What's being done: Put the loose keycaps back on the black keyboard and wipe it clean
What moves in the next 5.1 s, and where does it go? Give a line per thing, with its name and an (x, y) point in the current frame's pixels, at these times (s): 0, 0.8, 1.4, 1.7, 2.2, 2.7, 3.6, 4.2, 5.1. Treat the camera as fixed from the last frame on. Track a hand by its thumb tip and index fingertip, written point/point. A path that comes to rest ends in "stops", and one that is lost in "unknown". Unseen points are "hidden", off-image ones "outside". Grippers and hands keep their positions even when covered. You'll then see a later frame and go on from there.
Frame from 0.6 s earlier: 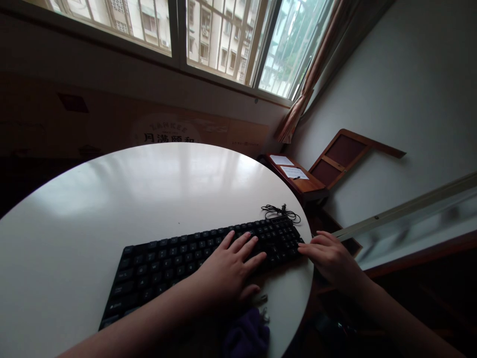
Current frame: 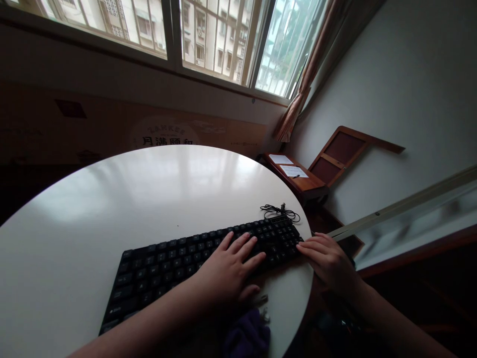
purple cleaning cloth: (247, 334) (247, 334) (241, 338) (242, 332) (279, 260) (126, 268) (120, 275) (121, 276) (112, 278)
left hand: (256, 291)/(266, 257) (259, 284)/(265, 247) (185, 188)/(188, 185) (181, 184)/(182, 186) (138, 170)/(141, 195) (157, 204)/(138, 225) (154, 201)/(145, 219) stops
right hand: (305, 252)/(296, 249) (310, 287)/(303, 262) (267, 350)/(252, 335) (265, 332)/(255, 336) (285, 260)/(288, 258) (142, 263)/(137, 265) (131, 278)/(112, 267) (137, 272)/(119, 274) (133, 276)/(112, 279)

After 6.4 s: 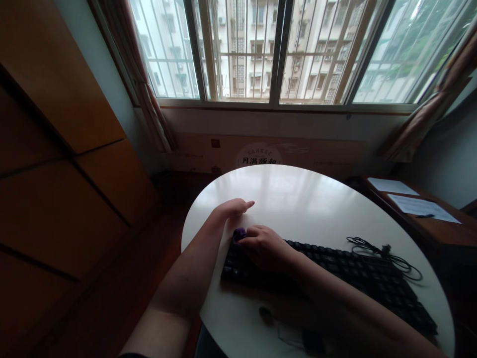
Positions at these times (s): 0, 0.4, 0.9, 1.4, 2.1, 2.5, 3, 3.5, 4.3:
purple cleaning cloth: (238, 237) (232, 254) (239, 236) (234, 260) (251, 253) (245, 256) (240, 242) (238, 244) (240, 240)
left hand: (255, 201)/(246, 214) (255, 202)/(245, 212) (255, 204)/(246, 214) (255, 206)/(246, 212) (254, 212)/(246, 217) (254, 219)/(245, 222) (249, 235)/(246, 230) stops
right hand: (243, 249)/(237, 248) (238, 269)/(233, 267) (246, 243)/(244, 245) (247, 279)/(239, 278) (258, 256)/(249, 251) (251, 265)/(246, 259) (245, 245)/(239, 240) (244, 249)/(239, 250) (243, 239)/(242, 240)

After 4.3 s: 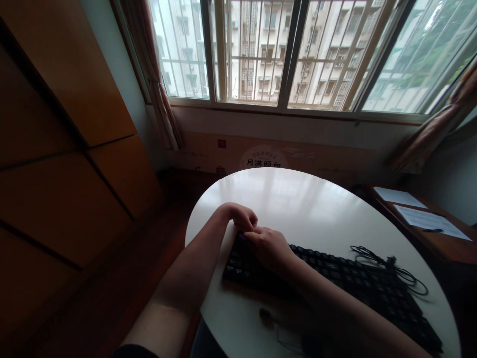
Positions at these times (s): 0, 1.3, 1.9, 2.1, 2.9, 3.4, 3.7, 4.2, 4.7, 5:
purple cleaning cloth: (243, 240) (253, 234) (251, 238) (241, 258) (252, 233) (248, 268) (247, 258) (247, 260) (252, 269) (256, 271)
left hand: (250, 236)/(252, 231) (247, 237)/(254, 231) (247, 238)/(252, 234) (246, 237)/(252, 233) (246, 236)/(251, 233) (247, 237)/(251, 233) (246, 236)/(251, 232) (244, 227)/(247, 223) (248, 248)/(249, 231) (248, 249)/(252, 233)
right hand: (247, 239)/(244, 240) (258, 238)/(255, 237) (257, 244)/(250, 245) (248, 261)/(239, 261) (258, 240)/(251, 241) (256, 282)/(244, 280) (252, 280)/(244, 280) (250, 282)/(250, 281) (256, 298)/(253, 287) (264, 295)/(254, 286)

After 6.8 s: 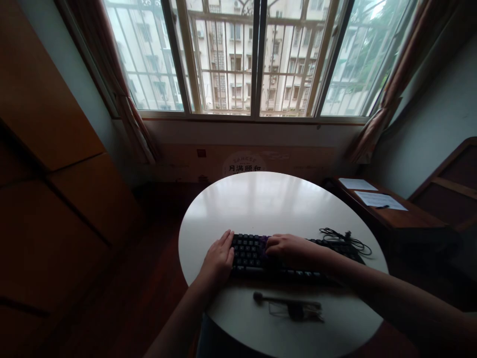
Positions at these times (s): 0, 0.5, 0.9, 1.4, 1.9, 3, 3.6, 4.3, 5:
purple cleaning cloth: (265, 247) (312, 251) (266, 241) (238, 240) (288, 237) (309, 272) (298, 238) (264, 249) (293, 267)
right hand: (276, 255)/(264, 260) (324, 259)/(312, 267) (275, 243)/(262, 246) (248, 243)/(243, 248) (301, 245)/(295, 251) (318, 285)/(308, 287) (302, 240)/(298, 238) (265, 251)/(266, 252) (302, 274)/(293, 274)

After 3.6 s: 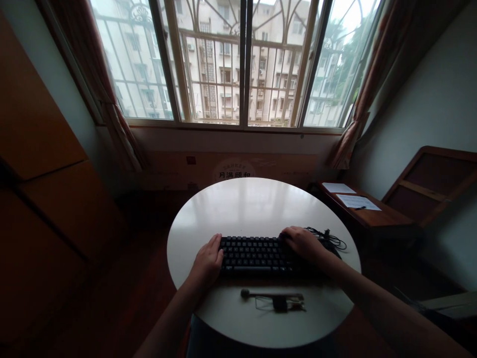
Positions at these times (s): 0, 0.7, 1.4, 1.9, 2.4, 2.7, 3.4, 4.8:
purple cleaning cloth: (283, 238) (251, 249) (278, 265) (302, 251) (303, 263) (310, 265) (308, 235) (323, 235)
left hand: (220, 250)/(220, 236) (220, 250)/(220, 235) (220, 248)/(219, 235) (222, 246)/(219, 234) (242, 246)/(242, 231) stops
right hand: (286, 239)/(283, 238) (252, 251)/(254, 252) (286, 270)/(279, 271) (309, 258)/(298, 252) (310, 268)/(302, 263) (322, 273)/(307, 263) (312, 241)/(303, 236) (328, 238)/(318, 234)

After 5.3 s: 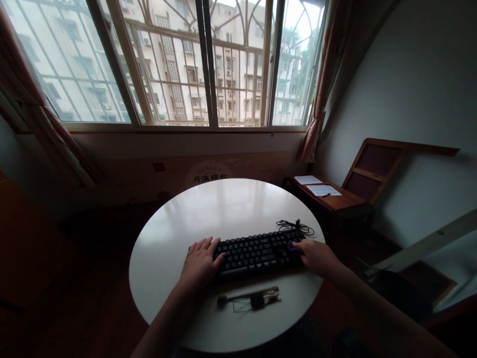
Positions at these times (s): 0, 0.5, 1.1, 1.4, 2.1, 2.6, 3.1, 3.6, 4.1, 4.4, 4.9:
purple cleaning cloth: (294, 248) (298, 232) (305, 257) (307, 245) (311, 255) (298, 233) (316, 257) (301, 227) (313, 244) (322, 257) (315, 257)
right hand: (303, 254)/(292, 244) (303, 239)/(293, 230) (318, 268)/(303, 254) (313, 249)/(302, 241) (321, 264)/(308, 252) (303, 237)/(295, 230) (323, 262)/(312, 255) (302, 229)/(300, 232) (314, 248)/(314, 253) (322, 260)/(321, 264) (317, 260)/(312, 261)

